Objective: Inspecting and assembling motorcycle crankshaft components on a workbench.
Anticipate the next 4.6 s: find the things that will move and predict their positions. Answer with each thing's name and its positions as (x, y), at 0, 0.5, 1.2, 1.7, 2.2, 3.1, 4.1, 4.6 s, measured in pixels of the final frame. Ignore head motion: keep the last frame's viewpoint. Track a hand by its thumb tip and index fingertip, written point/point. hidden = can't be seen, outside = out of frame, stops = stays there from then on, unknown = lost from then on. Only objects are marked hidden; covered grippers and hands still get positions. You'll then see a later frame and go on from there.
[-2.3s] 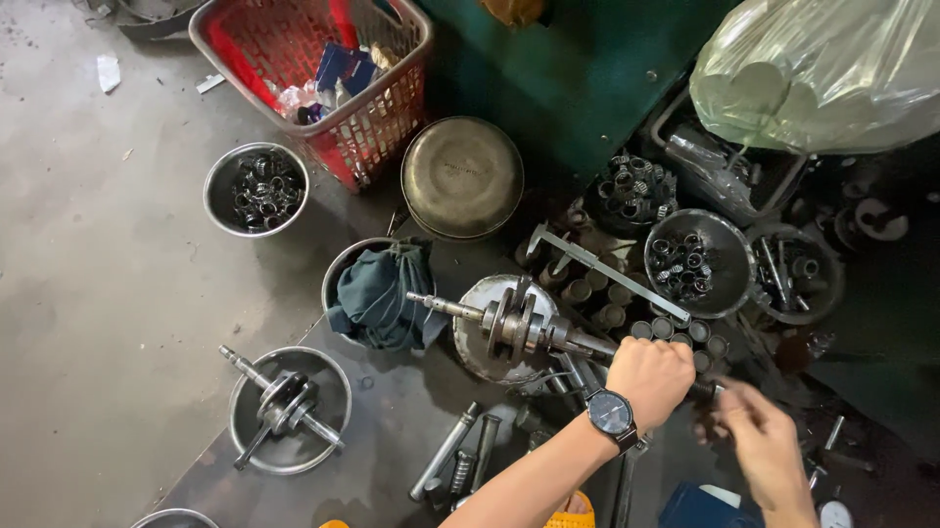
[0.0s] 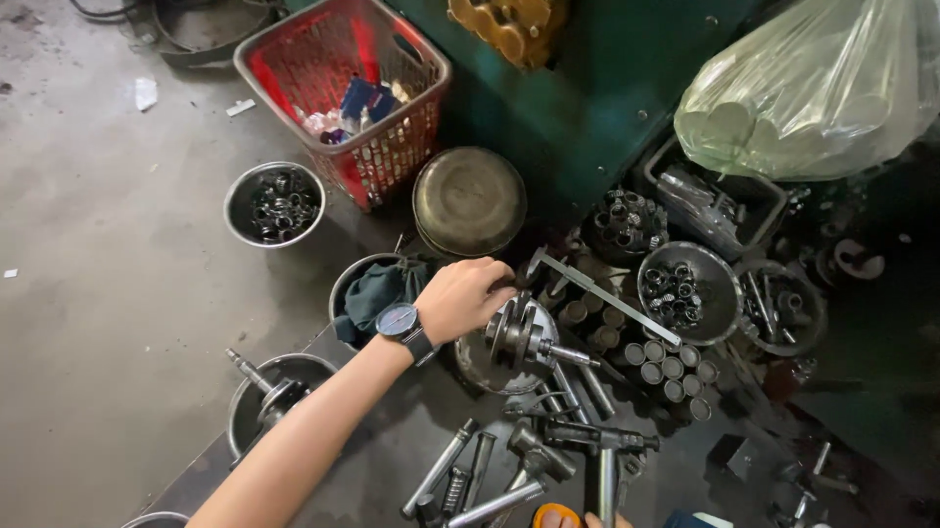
small dark bearing: (539, 346) (539, 346) (549, 345) (566, 349) (582, 355) (624, 387) (532, 409) (535, 408)
left hand: (512, 292)/(507, 281) (520, 309)/(509, 288) (531, 364)/(506, 306) (527, 359)/(498, 316) (528, 361)/(496, 321) (529, 362)/(498, 320) (513, 432)/(537, 393) (520, 432)/(540, 394)

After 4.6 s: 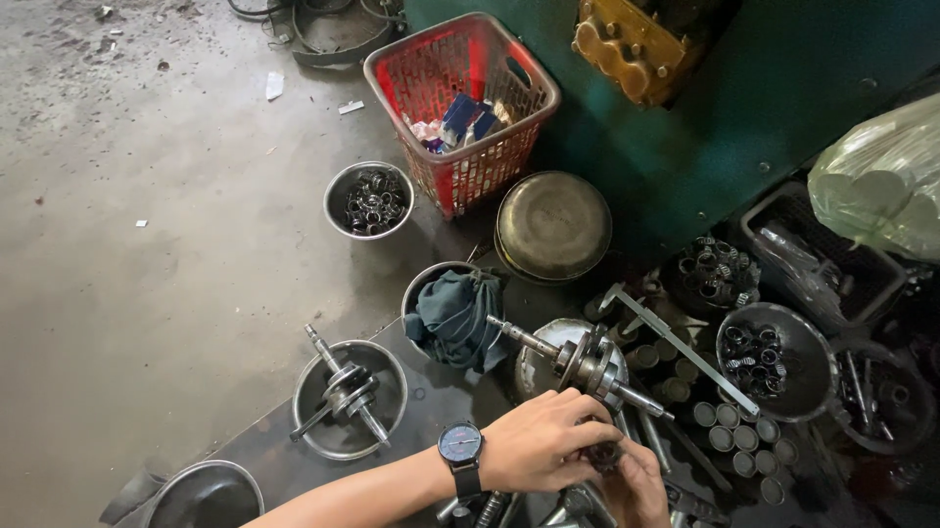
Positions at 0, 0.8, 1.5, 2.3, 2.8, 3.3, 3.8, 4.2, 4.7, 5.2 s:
puller tool with long steel handle: (673, 513) (673, 513) (673, 513) (673, 513) (673, 513) outside outside outside outside outside
small dark bearing: (602, 452) (594, 455) (204, 501) hidden hidden hidden hidden hidden hidden hidden
left hand: (588, 474)/(616, 440) (590, 487)/(609, 448) (217, 512)/(211, 480) (356, 442)/(358, 394) (450, 402)/(463, 356) (469, 397)/(481, 364) outside outside outside outside
right hand: (627, 455)/(591, 435) (627, 459)/(584, 438) (559, 438)/(558, 388) (678, 394)/(682, 380) unknown

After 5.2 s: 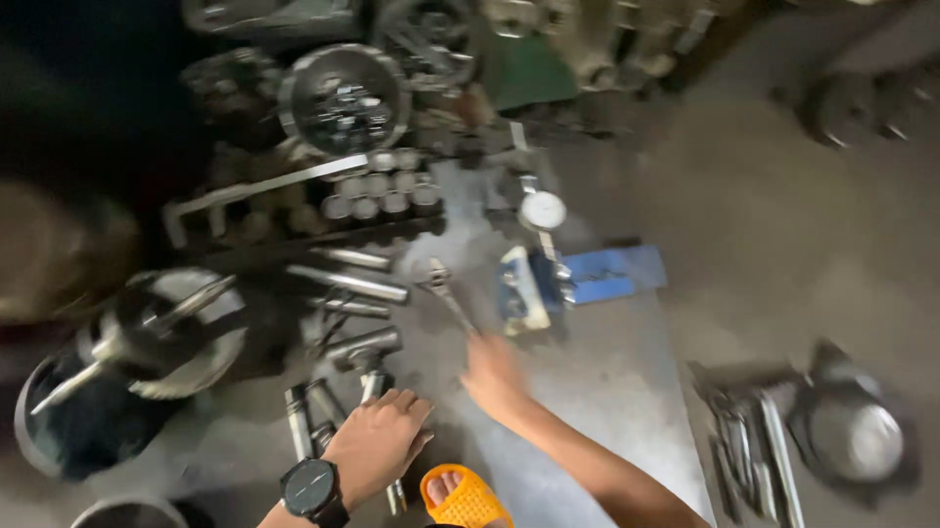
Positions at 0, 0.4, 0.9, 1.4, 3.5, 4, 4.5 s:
steel crankshaft with connecting rod: (139, 331) (139, 331) (139, 331) (139, 331) outside outside outside
adjustable wrench: (455, 307) (517, 391) (727, 495) hidden hidden hidden hidden
left hand: (426, 439)/(424, 413) (447, 437)/(455, 400) (390, 421)/(397, 386) (313, 402)/(320, 372) outside outside outside
right hand: (482, 366)/(481, 345) (531, 426)/(536, 409) outside (546, 376)/(545, 363) outside outside outside

